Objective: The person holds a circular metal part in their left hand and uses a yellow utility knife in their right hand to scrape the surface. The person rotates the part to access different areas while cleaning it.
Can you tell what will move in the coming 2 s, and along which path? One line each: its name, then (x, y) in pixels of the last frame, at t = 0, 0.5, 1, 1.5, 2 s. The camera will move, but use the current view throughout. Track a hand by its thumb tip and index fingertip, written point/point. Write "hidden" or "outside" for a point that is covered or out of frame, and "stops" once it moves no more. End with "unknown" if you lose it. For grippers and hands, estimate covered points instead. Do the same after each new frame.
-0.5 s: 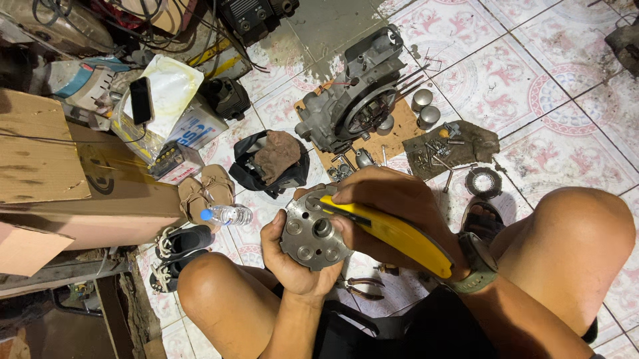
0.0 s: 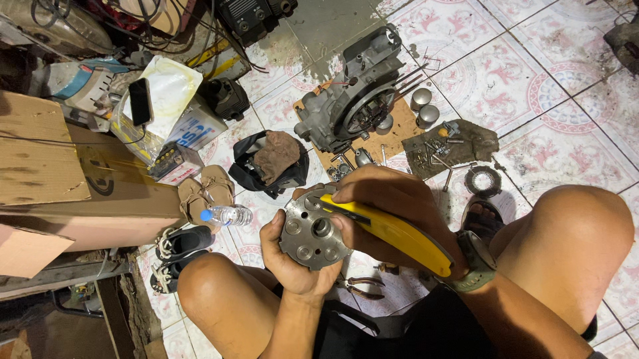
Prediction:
yellow utility knife: (391, 230) (391, 236) (390, 230) (431, 224) (421, 236)
right hand: (339, 233)/(336, 206) (339, 237)/(334, 214) (339, 228)/(336, 205) (365, 217)/(361, 196) (350, 226)/(355, 207)

